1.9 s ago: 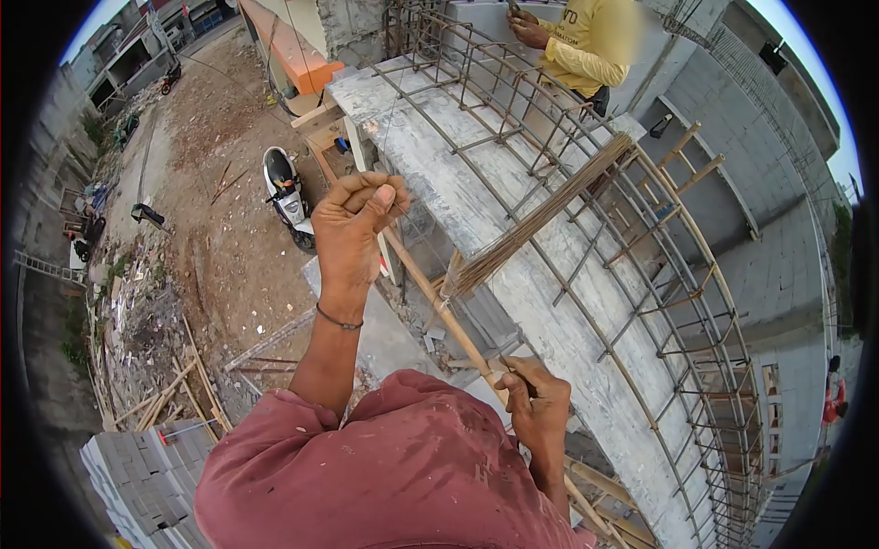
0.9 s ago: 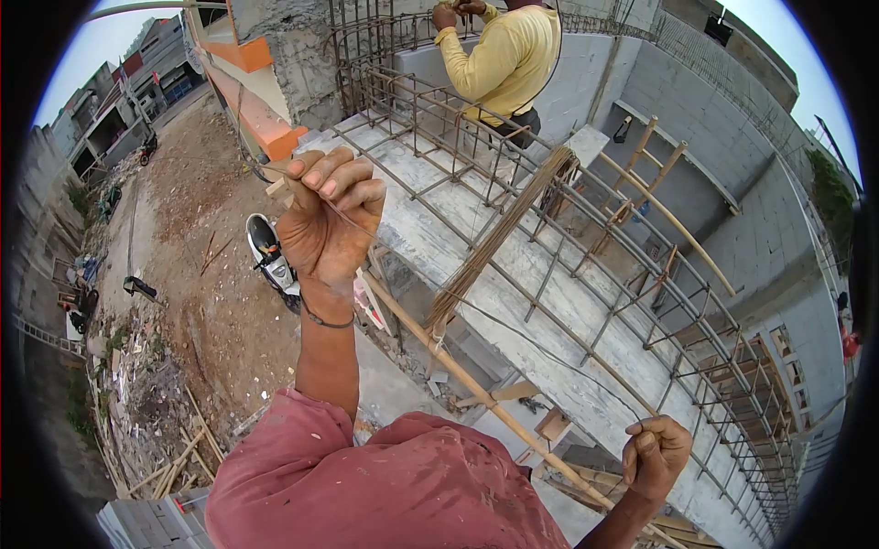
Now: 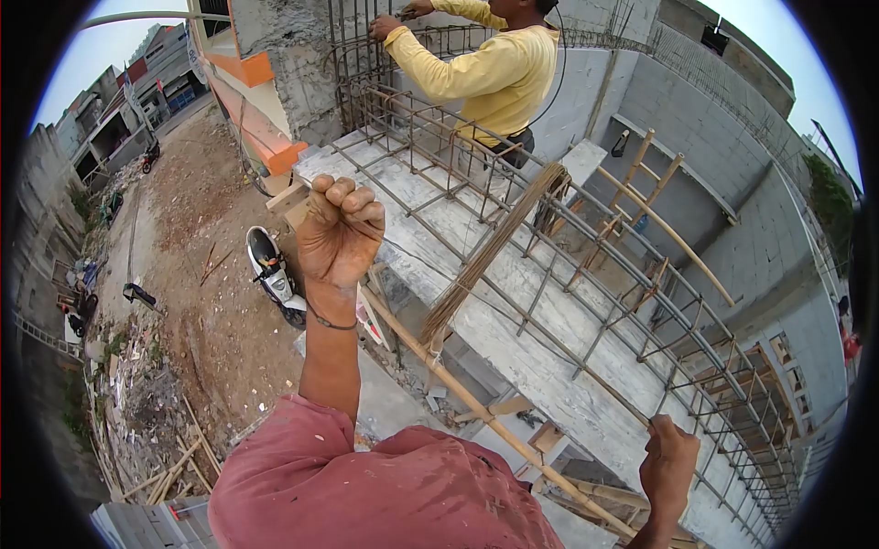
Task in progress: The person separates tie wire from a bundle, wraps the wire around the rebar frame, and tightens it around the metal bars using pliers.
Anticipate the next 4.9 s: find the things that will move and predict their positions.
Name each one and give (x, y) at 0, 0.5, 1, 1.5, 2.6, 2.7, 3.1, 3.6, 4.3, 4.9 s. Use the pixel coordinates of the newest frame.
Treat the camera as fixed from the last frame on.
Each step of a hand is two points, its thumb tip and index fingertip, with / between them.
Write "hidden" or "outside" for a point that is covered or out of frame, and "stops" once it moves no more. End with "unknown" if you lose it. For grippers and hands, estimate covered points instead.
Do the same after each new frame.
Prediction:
twisted tie wire: (501, 309) (456, 339) (471, 331) (534, 362) (536, 344) (476, 364) (506, 374) (529, 415) hidden (753, 524)
left hand: (315, 194)/(315, 179) (325, 175)/(329, 163) (354, 176)/(360, 168) (348, 185)/(360, 168) (340, 166)/(351, 160) (343, 159)/(353, 155) (353, 146)/(361, 139) (368, 81)/(361, 87) (731, 360)/(728, 359) (732, 344)/(729, 341)
right hand: (646, 451)/(643, 445) (614, 486)/(612, 492) (627, 531)/(624, 529) (698, 484)/(695, 494) (659, 466)/(656, 465) (620, 495)/(614, 496) (620, 506)/(616, 502) (599, 527)/(596, 531) (679, 474)/(668, 473) (729, 497)/(722, 490)

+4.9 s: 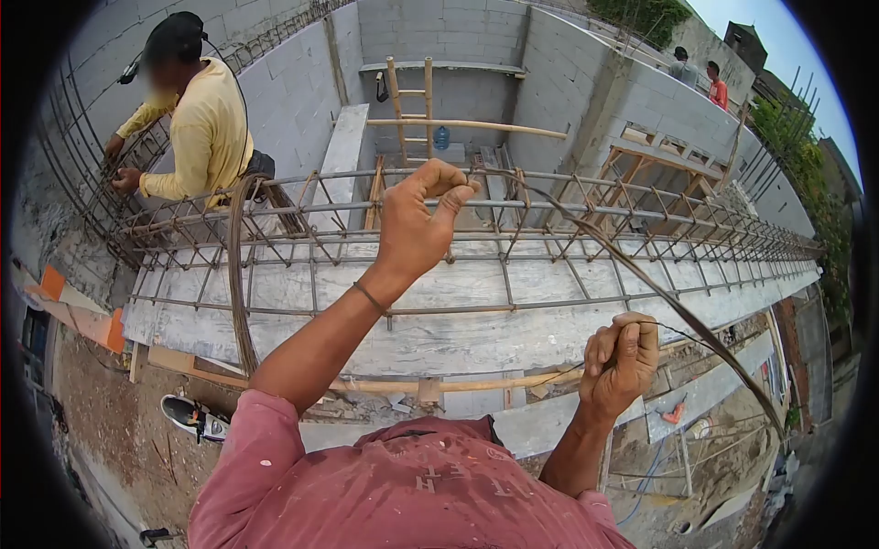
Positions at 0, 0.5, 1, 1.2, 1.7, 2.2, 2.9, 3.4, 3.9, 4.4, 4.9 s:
twisted tie wire: (700, 329) (495, 240) (504, 273) (526, 268) (515, 270) (510, 264) hidden hidden hidden hidden hidden
bundle of tie wire: (235, 261) (235, 261) (235, 261) (235, 261) (235, 261) (235, 261) (235, 261) (244, 289) (241, 294) (235, 296) (236, 271)
left hand: (470, 188)/(466, 188) (423, 155)/(420, 136) (498, 221)/(468, 157) (497, 221)/(465, 172) (511, 223)/(492, 165) (506, 222)/(486, 189) (217, 321)/(205, 306) (231, 326)/(238, 316) (226, 332)/(227, 317) (234, 338)/(230, 322) (240, 339)/(236, 319)
right hand: (634, 322)/(616, 322) (518, 332)/(511, 336) (501, 330)/(497, 331) (519, 333)/(513, 333) (507, 323)/(501, 329) (516, 341)/(527, 317) (395, 326)/(397, 322) (182, 257)/(202, 260) (194, 269)/(205, 264) (192, 247)/(198, 253) (211, 161)/(206, 163)

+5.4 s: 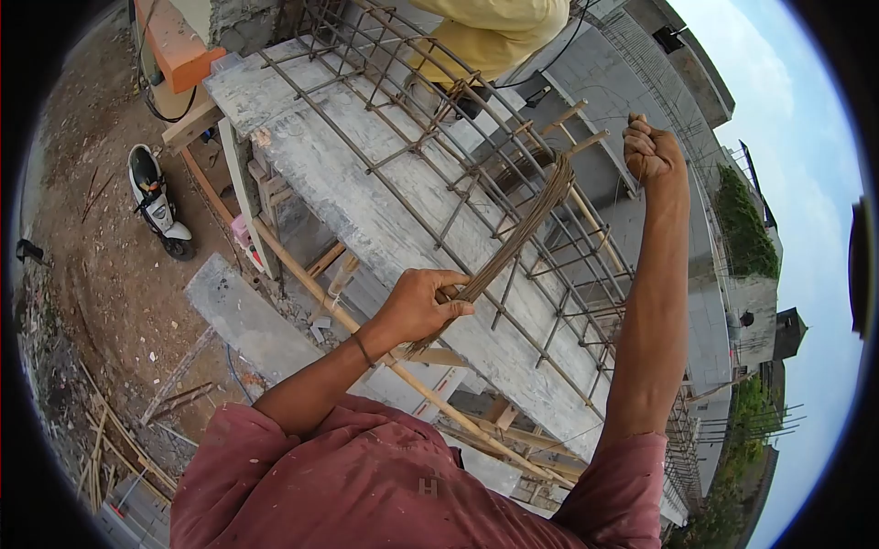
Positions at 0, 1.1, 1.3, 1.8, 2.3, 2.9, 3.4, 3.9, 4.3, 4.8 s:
bundle of tie wire: (522, 233) (512, 243) (496, 266) (533, 217) (527, 228) (520, 253) stops
thin tie wire strands: (625, 107) (532, 200) (537, 208) (651, 132) hidden (640, 394) (665, 436) (534, 483) (338, 465) (349, 412)
left hand: (472, 307)/(466, 282) (518, 215)/(517, 220) (519, 228)/(516, 217) (484, 286)/(485, 277) (492, 290)/(491, 285) (677, 311)/(678, 308) (743, 368)/(744, 317) outside (97, 375)/(98, 375) (176, 345)/(163, 355)
right hand: (635, 120)/(636, 115) (554, 177)/(546, 191) (550, 179)/(544, 195) (663, 122)/(663, 122) unknown

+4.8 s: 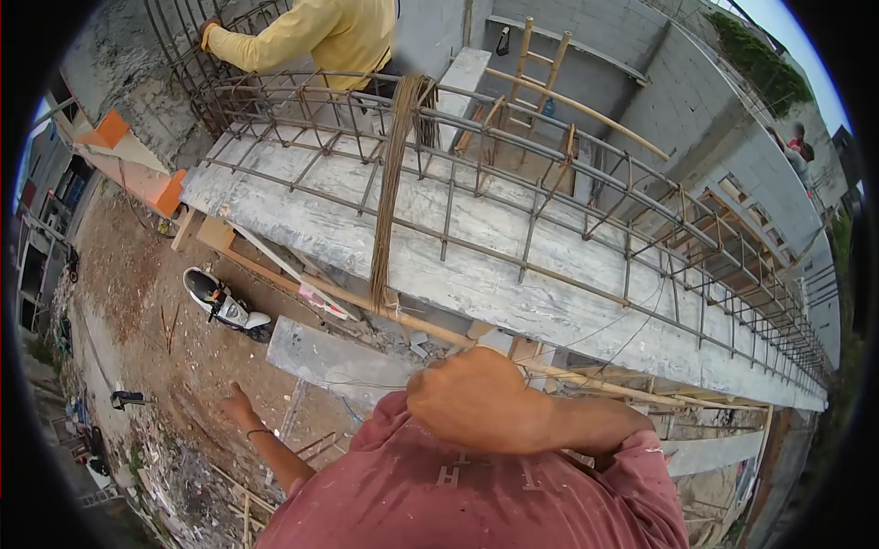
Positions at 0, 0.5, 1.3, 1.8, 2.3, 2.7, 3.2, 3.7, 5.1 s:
thin tie wire strands: (343, 384) (500, 297) (503, 309) (474, 320) (479, 334) (511, 302) (512, 302) (516, 308) (404, 349)
left hand: (228, 382)/(225, 395) (466, 357)/(511, 340) (496, 333)/(515, 345) (472, 330)/(492, 350) (481, 347)/(498, 352) (470, 357)/(489, 352) (475, 352)/(492, 349) (478, 347)/(495, 351) (360, 381)/(381, 373)
right hand: (434, 414)/(436, 410) (422, 437)/(430, 433) (527, 296)/(549, 249) (484, 324)/(489, 293) (493, 335)/(487, 321) (576, 245)/(561, 240) (561, 254)/(543, 246) (568, 276)/(551, 261) (476, 335)/(451, 327)

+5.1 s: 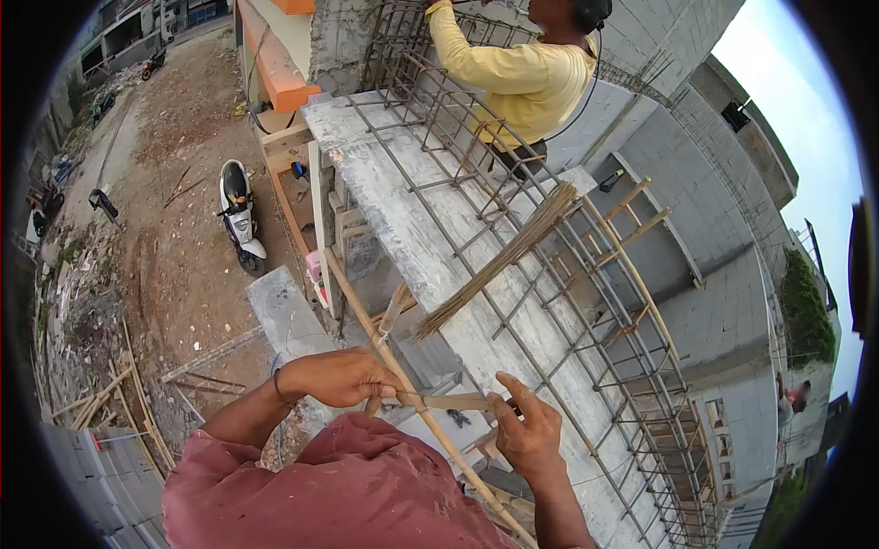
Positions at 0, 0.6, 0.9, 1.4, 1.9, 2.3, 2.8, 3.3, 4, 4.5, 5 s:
thin tie wire strands: (446, 391) (397, 389) (375, 382) (380, 403) (358, 390) (362, 387) (411, 336) (413, 324) (391, 383) (324, 392) (358, 384)
left hand: (394, 393)/(411, 396) (348, 387)/(364, 386) (343, 367)/(354, 360) (351, 395)/(355, 391) (313, 360)/(315, 350) (254, 310)/(257, 296) (207, 229)/(207, 187) (210, 235)/(246, 177) (315, 366)/(340, 334) (235, 297)/(237, 287) (177, 228)/(173, 211)
right hand: (504, 413)/(494, 397) (452, 409)/(441, 405) (412, 427)/(413, 423) (419, 438)/(423, 430) (433, 449)/(437, 441) (477, 449)/(478, 443) (504, 414)/(501, 420) (539, 411)/(536, 411) (440, 430)/(437, 417) (399, 460)/(400, 443) (424, 443)/(431, 426)

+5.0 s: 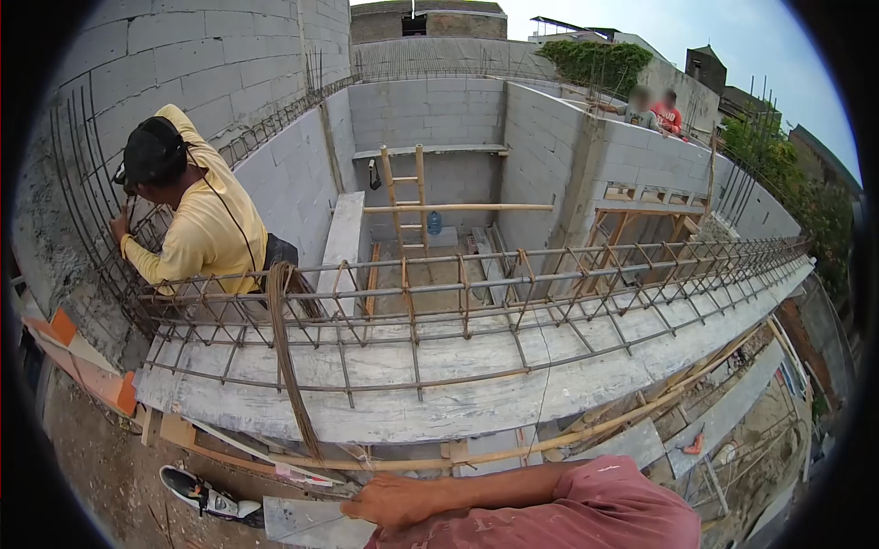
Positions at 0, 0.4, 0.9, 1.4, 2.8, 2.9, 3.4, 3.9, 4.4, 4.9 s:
thin tie wire strands: (309, 524) (310, 533) (306, 539) (289, 537) (199, 449) (205, 483) (204, 448) (204, 436) (224, 447) (269, 459)
right hand: (369, 519)/(359, 506) (372, 499)/(363, 495) (359, 520)/(369, 515) (393, 507)/(396, 513) (437, 424)/(437, 429) (447, 478)/(446, 481) (493, 463)/(496, 474) (499, 384)/(492, 398) (506, 406)/(502, 410) (513, 419)/(505, 430)

